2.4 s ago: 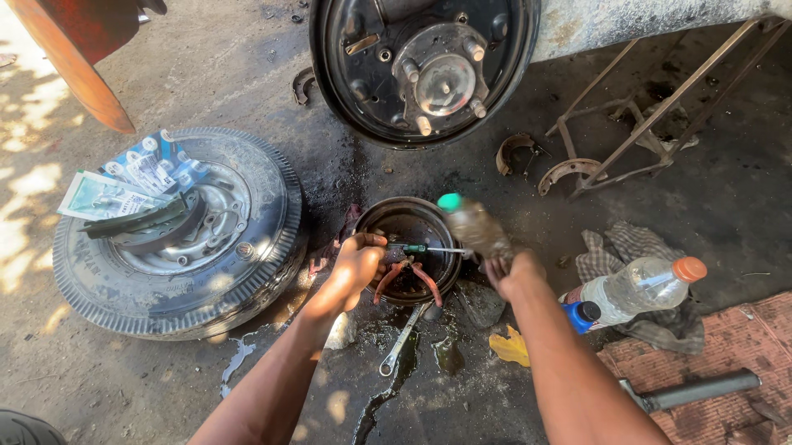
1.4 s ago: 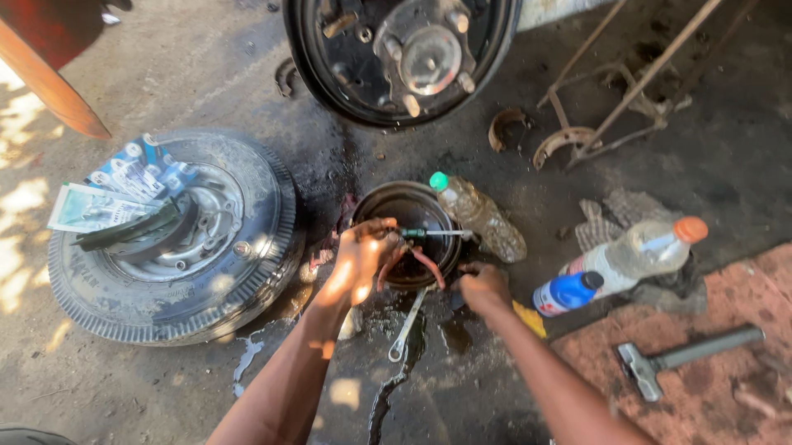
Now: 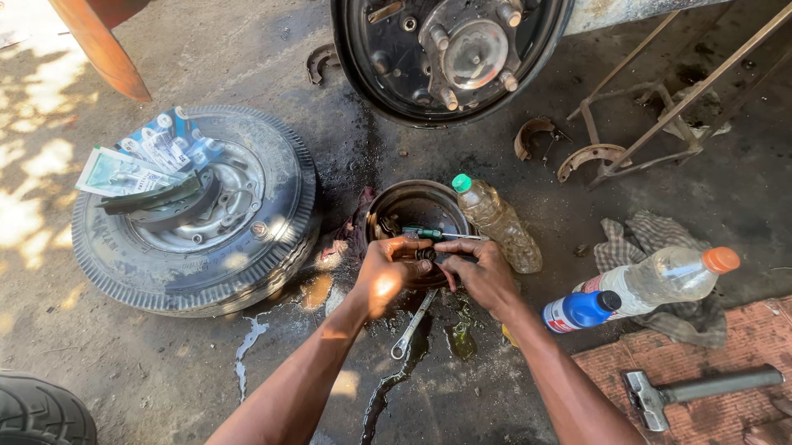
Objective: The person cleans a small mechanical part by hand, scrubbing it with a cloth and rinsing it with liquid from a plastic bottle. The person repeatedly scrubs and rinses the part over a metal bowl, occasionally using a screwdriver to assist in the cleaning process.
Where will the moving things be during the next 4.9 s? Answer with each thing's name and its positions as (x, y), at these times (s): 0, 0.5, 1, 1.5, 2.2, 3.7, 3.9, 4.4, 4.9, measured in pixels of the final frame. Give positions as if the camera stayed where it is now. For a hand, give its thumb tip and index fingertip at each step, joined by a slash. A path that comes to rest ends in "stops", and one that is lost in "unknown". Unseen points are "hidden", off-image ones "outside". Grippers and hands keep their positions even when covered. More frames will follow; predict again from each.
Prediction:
small dark scrubbing cloth: (453, 257) (450, 255) (437, 258) (430, 266) hidden (450, 260) (454, 260) (444, 263) (444, 259)
left hand: (430, 266)/(431, 244) (426, 258)/(430, 243) (417, 261)/(431, 258) (418, 251)/(416, 269) (409, 243)/(418, 255) (400, 242)/(411, 246) (396, 246)/(408, 245) (406, 246)/(421, 262) (412, 242)/(422, 245)
right hand: (446, 261)/(438, 252) (446, 253)/(444, 256) (447, 254)/(439, 250) (440, 258)/(435, 255) (436, 268)/(435, 265) (427, 265)/(435, 248) (434, 264)/(436, 249) stops

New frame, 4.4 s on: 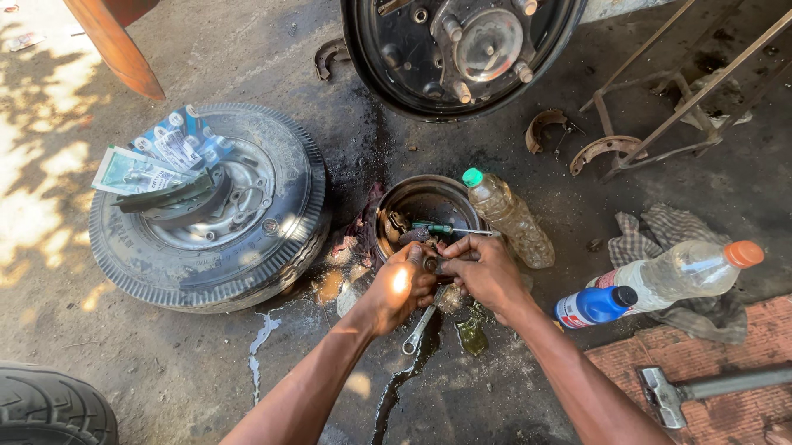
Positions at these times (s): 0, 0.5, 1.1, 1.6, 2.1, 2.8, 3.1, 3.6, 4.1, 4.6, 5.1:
left hand: (417, 242)/(432, 258) (423, 238)/(433, 241) (426, 237)/(423, 264) (415, 235)/(423, 250) (422, 244)/(425, 249) (420, 238)/(422, 257) (423, 233)/(425, 242) (418, 252)/(429, 245) (416, 261)/(420, 256) (419, 272)/(414, 265) (424, 264)/(418, 258)

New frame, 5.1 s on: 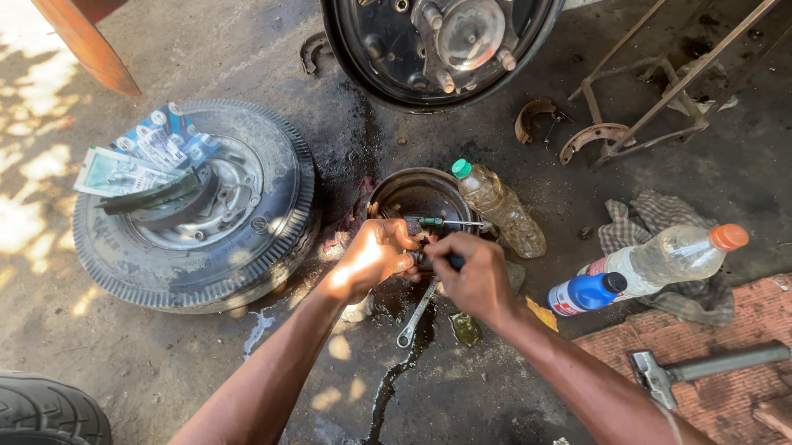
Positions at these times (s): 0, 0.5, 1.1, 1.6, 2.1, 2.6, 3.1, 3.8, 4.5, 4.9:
small dark scrubbing cloth: (441, 261) (434, 259) hidden hidden (455, 253) (448, 260) hidden hidden hidden hidden
left hand: (416, 256)/(410, 250) (408, 256)/(411, 251) (404, 248)/(402, 239) (402, 258)/(407, 251) (392, 246)/(408, 249) (404, 237)/(423, 264) (408, 245)/(422, 276) (393, 233)/(401, 266) (397, 229)/(397, 268) (404, 231)/(406, 271)
right hand: (436, 252)/(429, 246) (427, 270)/(423, 251) (431, 251)/(424, 253) (423, 268)/(422, 270) (438, 252)/(437, 249) (433, 265)/(434, 256) (422, 274)/(418, 267) (417, 253)/(413, 246) (413, 269)/(409, 266) (425, 257)/(419, 254)

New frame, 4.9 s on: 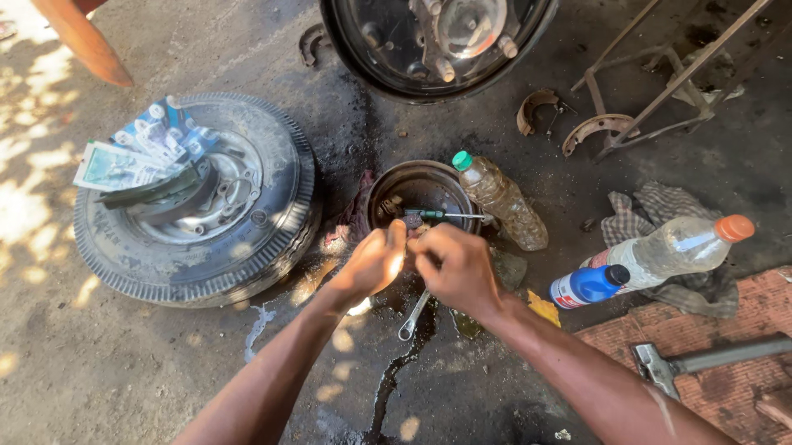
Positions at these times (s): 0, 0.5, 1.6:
left hand: (403, 224)/(405, 264) (396, 221)/(404, 253) (414, 250)/(415, 253)

